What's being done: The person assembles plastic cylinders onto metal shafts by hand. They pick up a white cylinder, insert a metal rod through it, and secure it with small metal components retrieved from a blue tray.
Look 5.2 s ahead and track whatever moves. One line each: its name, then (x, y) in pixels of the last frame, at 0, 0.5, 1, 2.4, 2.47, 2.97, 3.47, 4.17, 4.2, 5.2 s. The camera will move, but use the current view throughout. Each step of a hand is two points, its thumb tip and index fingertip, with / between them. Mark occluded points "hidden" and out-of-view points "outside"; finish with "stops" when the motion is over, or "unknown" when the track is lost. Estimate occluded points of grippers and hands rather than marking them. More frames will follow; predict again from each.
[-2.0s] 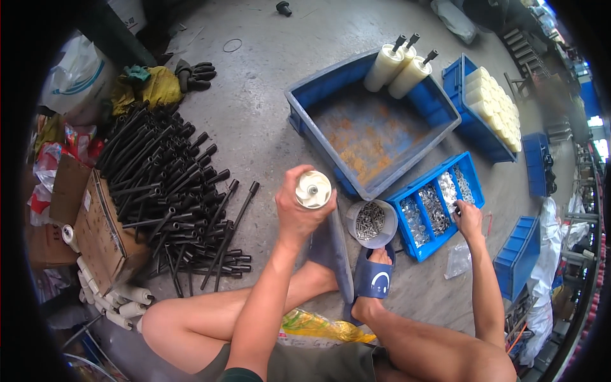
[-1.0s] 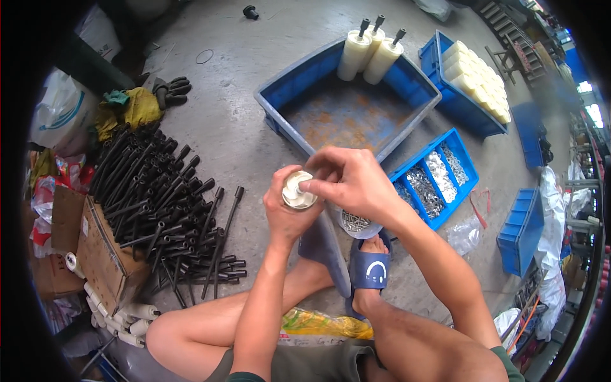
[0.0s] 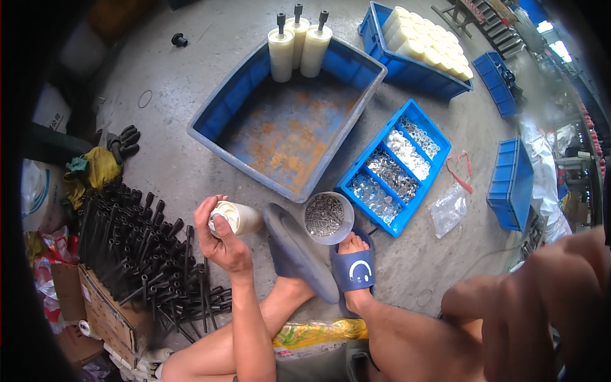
small white spacer: hidden hidden (392, 134) (245, 211) (243, 211) (228, 217) (232, 218) (240, 207) (237, 208) (217, 214)
left hand: (216, 215)/(214, 197) (220, 215)/(217, 197) (224, 215)/(221, 199) (256, 209)/(244, 203) (255, 209)/(242, 202) (250, 209)/(232, 197) (250, 210)/(237, 198) (246, 208)/(230, 199) (246, 208)/(230, 199) (227, 214)/(218, 202)
right hand: (550, 343)/(545, 353) (396, 146)/(394, 132) (391, 137)/(394, 127) (250, 220)/(237, 203) (250, 220)/(240, 203) (238, 224)/(230, 209) (238, 228)/(239, 212) (231, 220)/(223, 197) (228, 217)/(219, 192) unknown

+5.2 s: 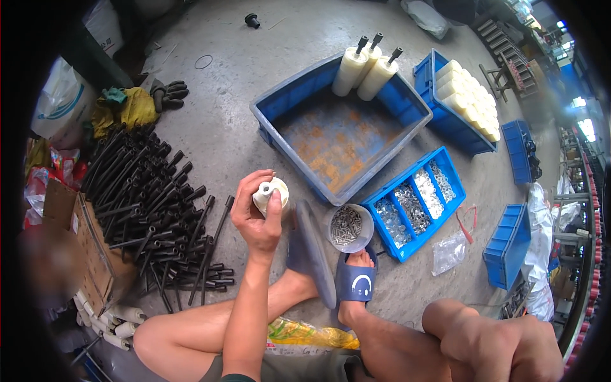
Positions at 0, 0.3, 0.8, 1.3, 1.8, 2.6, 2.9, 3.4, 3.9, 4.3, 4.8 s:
white plastic roller with shaft: (271, 196) (271, 195) (259, 200) (273, 198) (277, 200) (288, 203) (289, 203) stops
small white spacer: (264, 189) (264, 187) (252, 194) (263, 191) (267, 193) hidden hidden hidden hidden hidden hidden
small metal pin: hidden hidden hidden hidden hidden hidden hidden hidden hidden (374, 217) (307, 192)
left hand: (275, 192)/(270, 178) (273, 192)/(270, 176) (262, 194)/(257, 181) (278, 188)/(268, 177) (277, 192)/(273, 180) (301, 200)/(295, 182) (302, 198)/(296, 183) (297, 193)/(293, 179) (302, 194)/(297, 180) stops
right hand: outside outside (509, 372)/(510, 369) (396, 223)/(397, 214) (395, 217)/(398, 215) (297, 193)/(304, 200) (302, 191)/(310, 196) (350, 228)/(350, 229) (362, 224)/(362, 222) (377, 218)/(366, 211) (315, 195)/(313, 187)

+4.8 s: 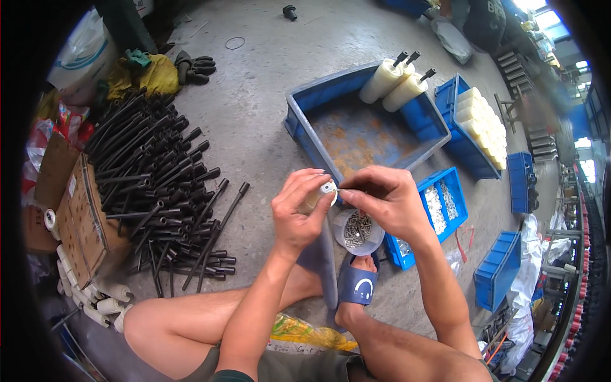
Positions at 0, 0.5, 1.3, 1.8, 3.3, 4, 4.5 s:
white plastic roller with shaft: (319, 196) (315, 199) (300, 190) hidden (251, 165) hidden hidden
left hand: (331, 194)/(328, 178) (333, 194)/(327, 176) (311, 190)/(305, 168) (317, 195)/(305, 175) (237, 146)/(224, 147) unknown
right hand: (347, 194)/(344, 187) (338, 188)/(335, 181) (316, 186)/(327, 180) (313, 189)/(313, 180) (337, 183)/(353, 190) (372, 205)/(383, 204) (383, 124)/(399, 122)

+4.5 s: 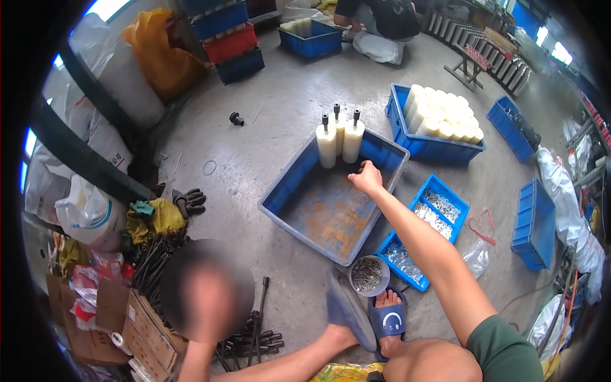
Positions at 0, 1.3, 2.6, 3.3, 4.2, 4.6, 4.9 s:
white plastic roller with shaft: (352, 141) (296, 196) (292, 289) (287, 280) (311, 267) (308, 272) (294, 273)
left hand: (236, 289)/(228, 276) (292, 134)/(279, 125) (302, 285)/(299, 263) (307, 275)/(282, 264) (320, 272)/(296, 260) (320, 272)/(299, 259) (303, 272)/(289, 262)
right hand: (349, 176)/(363, 165) (310, 225)/(318, 190) (297, 298)/(297, 271) (451, 228)/(451, 226) (307, 281)/(306, 275) (306, 280)/(300, 273) (372, 212)/(375, 210)

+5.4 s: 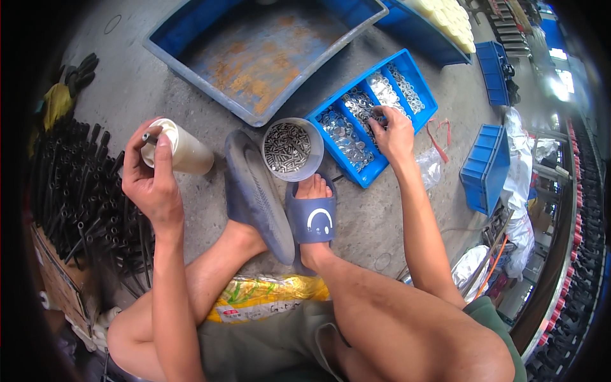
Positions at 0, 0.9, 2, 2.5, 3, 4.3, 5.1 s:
white plastic roller with shaft: (179, 149) (188, 163) (183, 171) (183, 174) (179, 171) (209, 151) (189, 157)
small white spacer: hidden hidden hidden (411, 111) (387, 107) (212, 159) (187, 158)
left hand: (160, 138)/(157, 125) (180, 161)/(175, 152) (178, 182)/(165, 170) (160, 188)/(152, 179) (152, 182)/(149, 171) (223, 171)/(211, 144) (195, 165)/(181, 143)
right hand: (371, 121)/(375, 109) (373, 118)/(376, 113) (391, 104)/(397, 97) (398, 111)/(403, 104) (384, 112)/(385, 102) (221, 173)/(206, 152) (344, 137)/(348, 129)

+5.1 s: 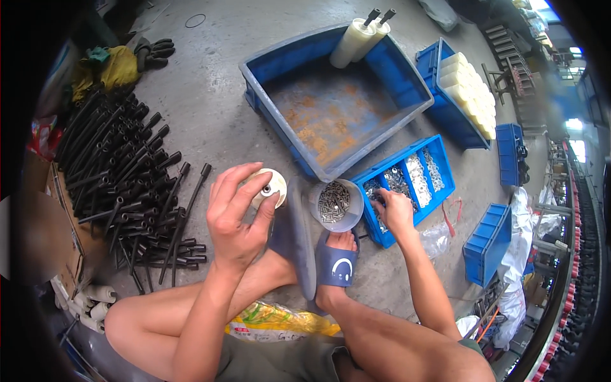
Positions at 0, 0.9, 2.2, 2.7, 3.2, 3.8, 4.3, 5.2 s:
white plastic roller with shaft: (268, 189) (281, 195) (268, 195) (290, 194) (287, 192) (272, 189) (261, 190) (262, 187)
flat metal washer: hidden (288, 202) (272, 195) (302, 201) (298, 194) (278, 189) hidden hidden
left hand: (271, 197)/(267, 175) (288, 212)/(287, 191) (273, 204)/(271, 185) (299, 213)/(301, 191) (296, 209)/(294, 181) (278, 203)/(281, 180) (271, 199)/(264, 175) (261, 184)/(264, 159)
right hand: (374, 202)/(378, 196) (296, 197)/(302, 200) (332, 210)/(330, 204) (313, 206)/(312, 195) (305, 200)/(307, 193) (292, 191)/(284, 182) (277, 188)/(277, 179) (271, 179)/(273, 171)

